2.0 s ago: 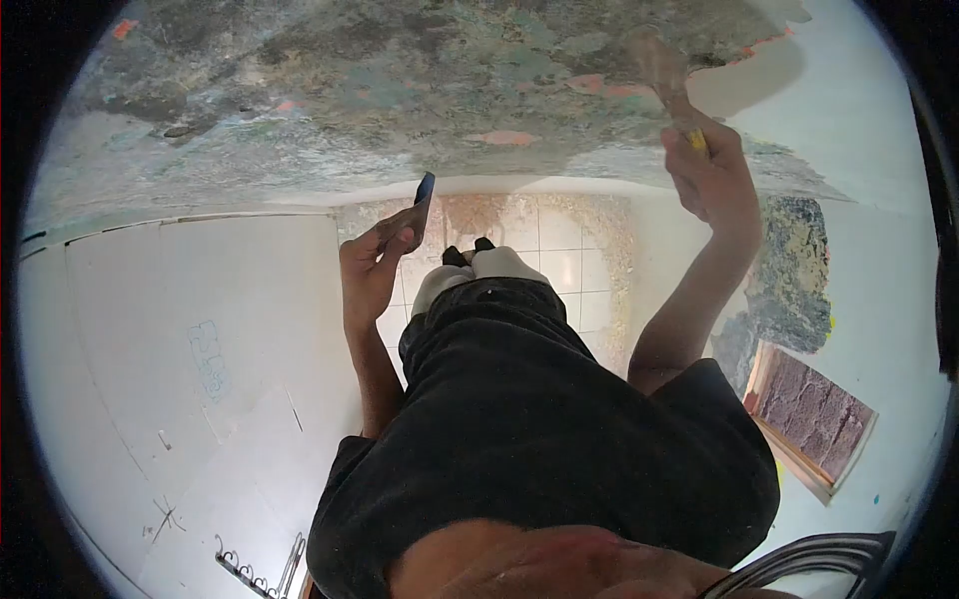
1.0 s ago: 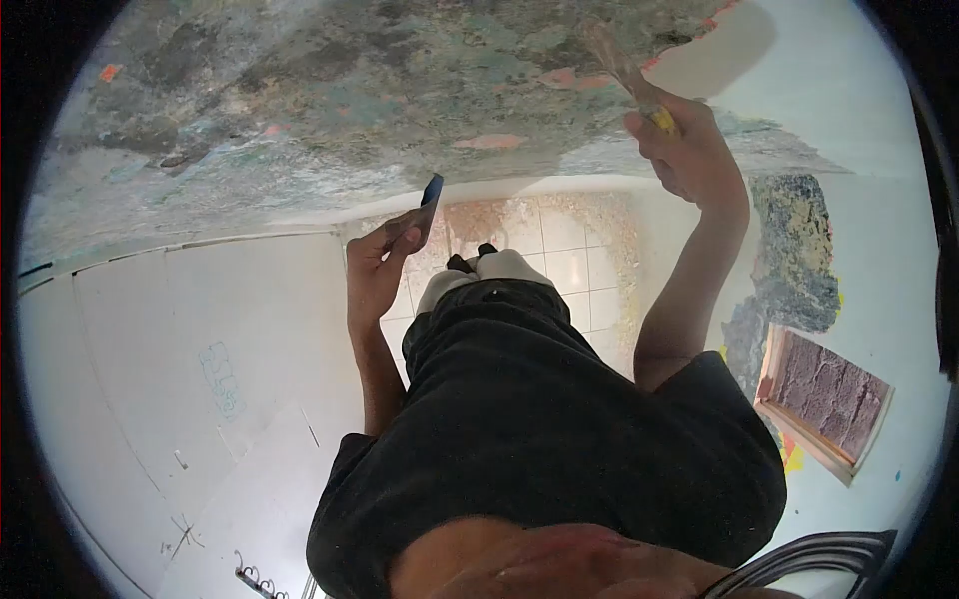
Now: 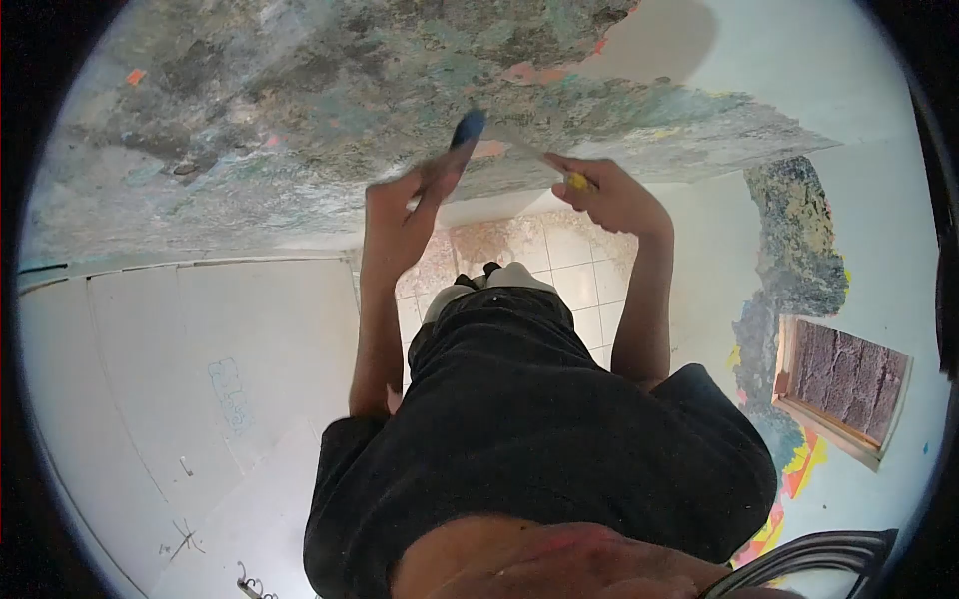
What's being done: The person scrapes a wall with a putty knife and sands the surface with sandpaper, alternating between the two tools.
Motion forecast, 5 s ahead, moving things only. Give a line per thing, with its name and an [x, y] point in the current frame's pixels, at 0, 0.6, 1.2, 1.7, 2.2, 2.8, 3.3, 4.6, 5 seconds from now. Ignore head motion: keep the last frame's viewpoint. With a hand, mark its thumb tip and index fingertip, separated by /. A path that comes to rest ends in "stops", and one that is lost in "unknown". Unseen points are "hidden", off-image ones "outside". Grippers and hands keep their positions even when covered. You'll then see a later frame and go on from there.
putty knife with yellow handle: [545, 160] [617, 168] [629, 68] [628, 62] [629, 62] [641, 39] [640, 40] [672, 15] [667, 4]
brown piece of sandpaper: [456, 153] [489, 180] [415, 228] [422, 222] [431, 221] [440, 215] [430, 211] stops
left hand: [452, 175]/[456, 150] [484, 188]/[481, 182] [408, 236]/[410, 226] [416, 232]/[417, 219] [423, 229]/[426, 218] [434, 223]/[435, 212] [423, 215]/[425, 205] stops
right hand: [555, 187]/[547, 159] [608, 195]/[611, 157] [649, 88]/[620, 70] [643, 74]/[620, 59] [640, 68]/[617, 64] [651, 53]/[621, 23] [651, 45]/[619, 11] [689, 22]/outside [685, 9]/outside

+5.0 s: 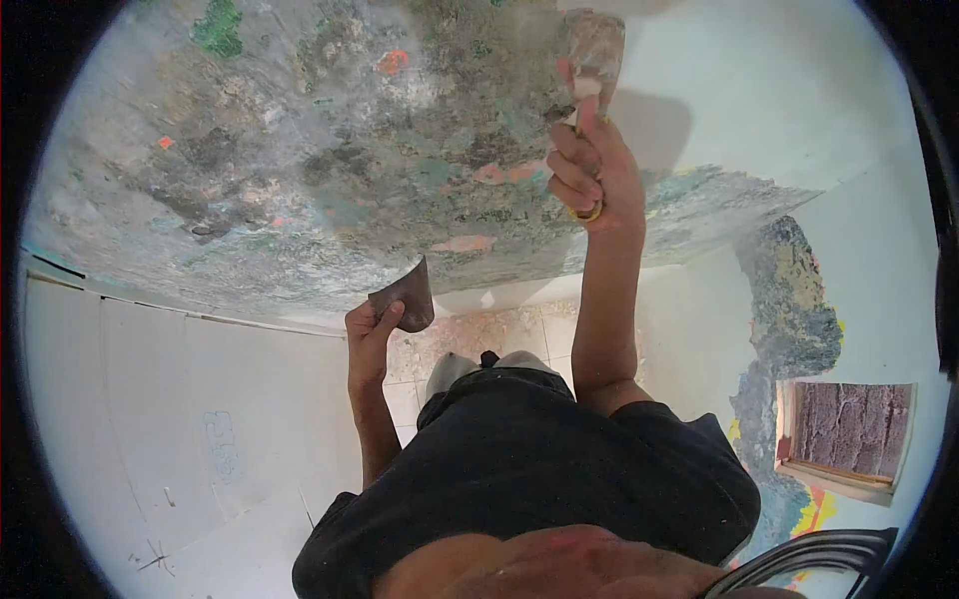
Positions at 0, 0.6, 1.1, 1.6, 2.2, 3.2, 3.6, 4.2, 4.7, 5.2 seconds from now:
putty knife with yellow handle: [590, 96] [575, 100] [565, 84] [554, 85] [572, 85] [564, 77] [566, 69] [557, 88] [544, 91] [539, 72]
right hand: [602, 98]/[562, 71] [591, 100]/[547, 69] [571, 84]/[532, 57] [550, 85]/[513, 55] [585, 84]/[540, 53] [568, 73]/[527, 48] [568, 68]/[527, 43] [551, 89]/[515, 62] [535, 91]/[504, 62] [529, 73]/[499, 46]

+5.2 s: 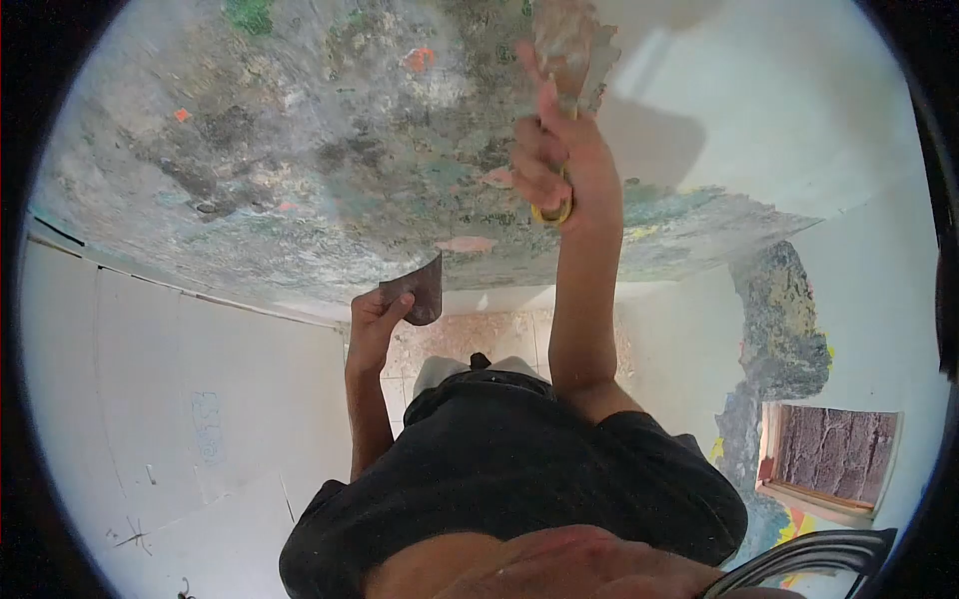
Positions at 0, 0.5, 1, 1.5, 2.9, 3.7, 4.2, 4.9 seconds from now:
putty knife with yellow handle: [562, 84] [551, 94] [538, 90] [531, 80] [570, 210] [519, 308] [385, 96] [413, 16]
brown piece of sandpaper: [417, 292] [409, 290] [411, 286] [405, 282] [477, 215] [489, 242] [522, 261] [534, 267]
left hand: [408, 291]/[415, 283] [402, 291]/[408, 281] [402, 287]/[409, 278] [398, 284]/[405, 276] [444, 247]/[428, 212] [519, 350]/[525, 334] [399, 129]/[404, 98] [441, 50]/[448, 21]
right hand: [554, 85]/[526, 55] [542, 94]/[509, 69] [536, 83]/[498, 59] [525, 74]/[488, 48] [503, 233]/[528, 227] [531, 246]/[580, 179] [553, 263]/[569, 245] [562, 268]/[576, 253]

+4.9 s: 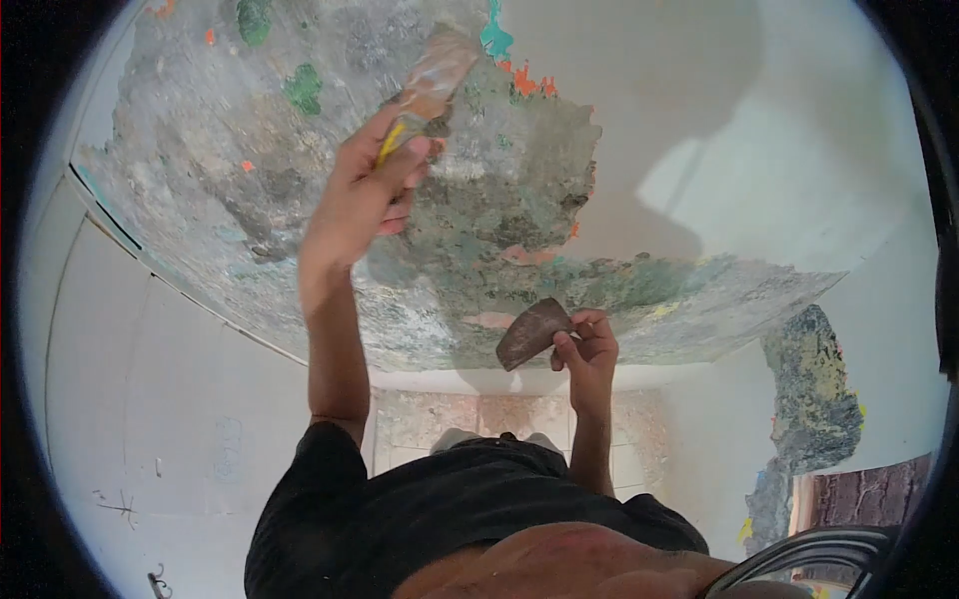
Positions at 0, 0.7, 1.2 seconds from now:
putty knife with yellow handle: [412, 115] [426, 119] [443, 156]
brown piece of sandpaper: [533, 332] [521, 348] [509, 349]
left hand: [431, 142]/[440, 117] [437, 146]/[448, 122] [455, 171]/[452, 120]
right hand: [559, 334]/[573, 321] [543, 349]/[558, 336] [534, 345]/[549, 332]

